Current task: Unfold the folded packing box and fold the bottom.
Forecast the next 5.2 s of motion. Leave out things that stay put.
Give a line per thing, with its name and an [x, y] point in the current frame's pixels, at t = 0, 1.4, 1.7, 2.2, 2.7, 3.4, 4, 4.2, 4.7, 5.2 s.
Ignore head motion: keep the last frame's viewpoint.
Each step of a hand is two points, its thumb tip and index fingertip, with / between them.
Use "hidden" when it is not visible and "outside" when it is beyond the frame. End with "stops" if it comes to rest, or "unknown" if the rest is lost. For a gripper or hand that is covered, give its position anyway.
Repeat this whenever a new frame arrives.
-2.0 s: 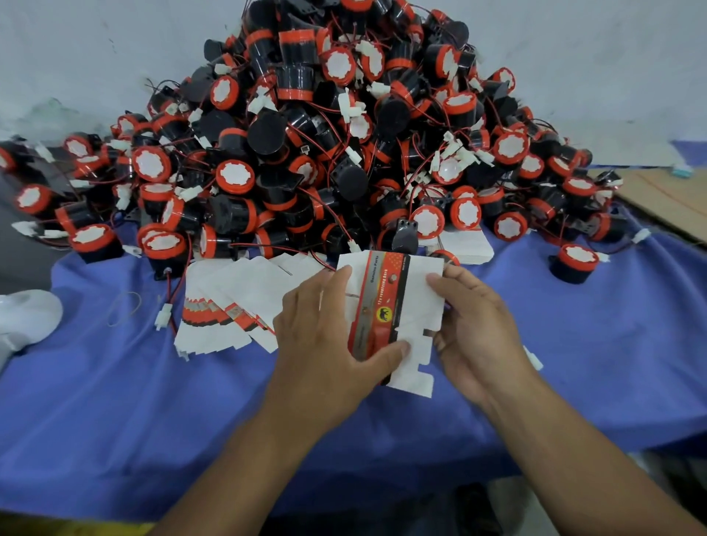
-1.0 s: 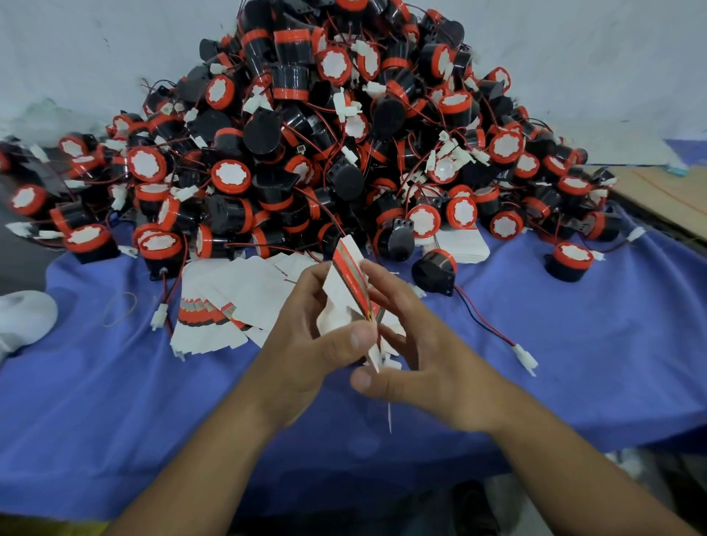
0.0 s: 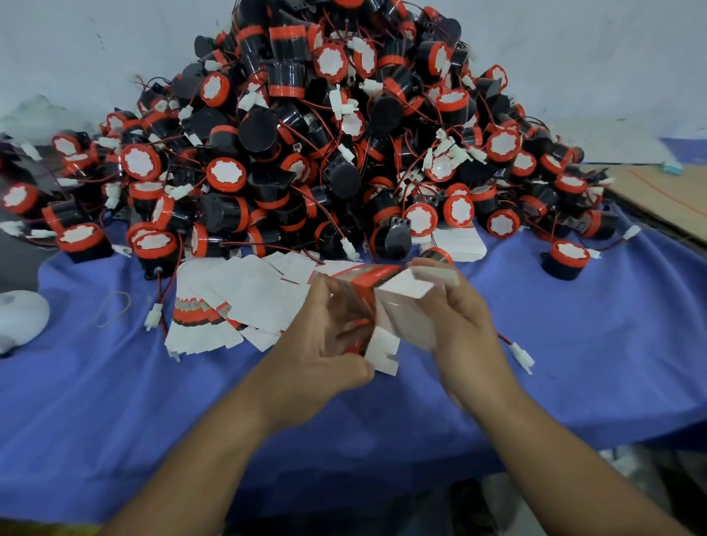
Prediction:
red and white packing box: [378, 301] [388, 293] [374, 296] [366, 313] [359, 314] [364, 320] [365, 326] [376, 325] [372, 321] [368, 309]
left hand: [370, 365]/[370, 302] [408, 374]/[354, 254] [393, 345]/[343, 261] [329, 305]/[338, 260] [327, 289]/[355, 275] [365, 318]/[363, 269] [361, 319]/[366, 280] [360, 298]/[373, 283] [357, 321]/[366, 286] [372, 331]/[362, 275]
right hand: [409, 282]/[398, 267] [414, 306]/[393, 297] [399, 323]/[398, 341] [394, 335]/[388, 261] [374, 296]/[373, 255] [365, 312]/[363, 285] [360, 324]/[362, 278] [379, 305]/[374, 273] [374, 316]/[375, 257] [391, 287]/[378, 261]

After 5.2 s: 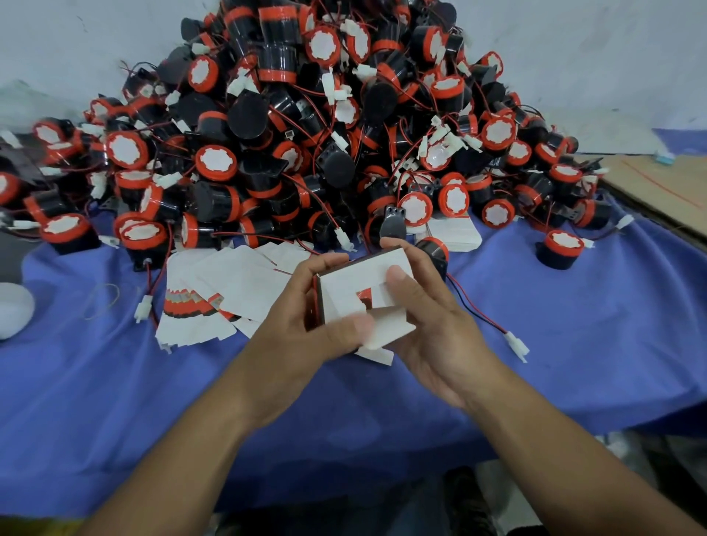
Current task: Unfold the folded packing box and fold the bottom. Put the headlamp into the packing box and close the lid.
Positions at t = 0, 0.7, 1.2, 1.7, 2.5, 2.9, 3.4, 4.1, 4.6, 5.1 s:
red and white packing box: [363, 298] [352, 299] [368, 305] [385, 338] [366, 310] [367, 315] [360, 309] [365, 342] [379, 311] [361, 311]
left hand: [367, 320]/[357, 265] [356, 300]/[348, 265] [356, 365]/[343, 261] [403, 395]/[400, 288] [402, 339]/[360, 268] [399, 339]/[358, 271] [394, 331]/[344, 267] [377, 376]/[367, 287] [372, 342]/[348, 277] [367, 340]/[345, 324]
right hand: [386, 276]/[373, 250] [375, 285]/[369, 236] [396, 293]/[371, 253] [389, 301]/[356, 288] [360, 302]/[355, 256] [367, 290]/[372, 232] [366, 299]/[361, 250] [354, 370]/[356, 250] [390, 349]/[401, 296] [375, 338]/[393, 311]

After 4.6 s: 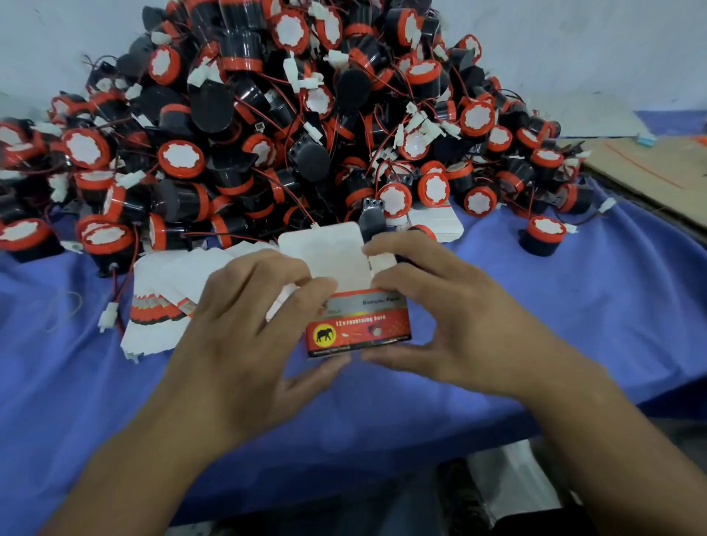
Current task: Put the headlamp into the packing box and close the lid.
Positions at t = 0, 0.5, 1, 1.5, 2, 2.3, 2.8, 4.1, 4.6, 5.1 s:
red and white packing box: [351, 309] [337, 309] [337, 316] [335, 315] [331, 320] [332, 323] [331, 322] [349, 320] stops
black and red wired headlamp: [420, 234] [420, 234] [411, 248] [421, 255] [331, 306] [337, 304] [331, 315] [341, 318] stops
left hand: [344, 343]/[317, 276] [343, 339]/[320, 324] [335, 349]/[313, 314] [331, 351]/[306, 290] [345, 354]/[322, 284] [345, 350]/[328, 280] [338, 352]/[328, 303] [344, 350]/[351, 302] stops
right hand: [363, 349]/[374, 292] [353, 336]/[371, 308] [412, 260]/[413, 230] [407, 269]/[412, 237] [340, 337]/[333, 303] [346, 327]/[340, 299] [368, 314]/[354, 316] [373, 303]/[370, 307] [372, 309]/[363, 310] [380, 303]/[371, 295]

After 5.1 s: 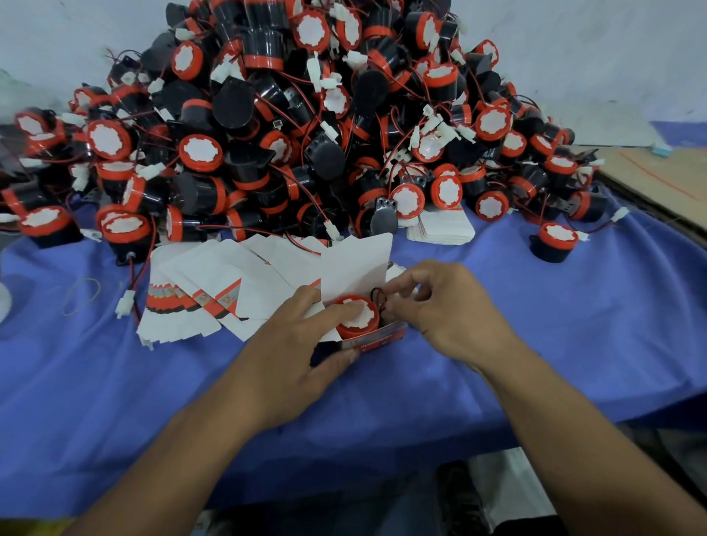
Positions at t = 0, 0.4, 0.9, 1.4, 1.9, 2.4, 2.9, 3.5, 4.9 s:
red and white packing box: [360, 317] [361, 317] [369, 303] [362, 302] [356, 300] [354, 304] [354, 311] [350, 309] [341, 312]
black and red wired headlamp: [355, 316] [358, 315] [362, 304] [362, 304] [362, 304] hidden hidden hidden hidden
left hand: [354, 348]/[362, 299] [353, 348]/[355, 293] [349, 324]/[338, 275] [352, 315]/[351, 299] [336, 305]/[311, 238] [343, 327]/[346, 294] [343, 320]/[346, 284] [338, 335]/[341, 291] [339, 336]/[343, 281]
right hand: [391, 302]/[383, 293] [387, 302]/[367, 301] [379, 303]/[402, 266] [368, 294]/[385, 282] [365, 294]/[394, 253] [357, 322]/[354, 283] [356, 313]/[350, 279] [344, 343]/[341, 273] [349, 332]/[361, 284]

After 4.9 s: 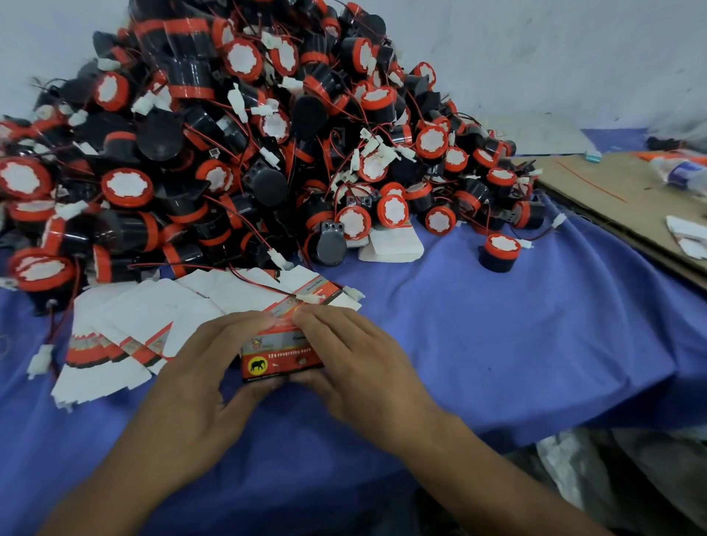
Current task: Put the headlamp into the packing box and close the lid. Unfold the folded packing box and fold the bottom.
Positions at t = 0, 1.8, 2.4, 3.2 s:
red and white packing box: [313, 295] hidden [333, 297] [313, 346]

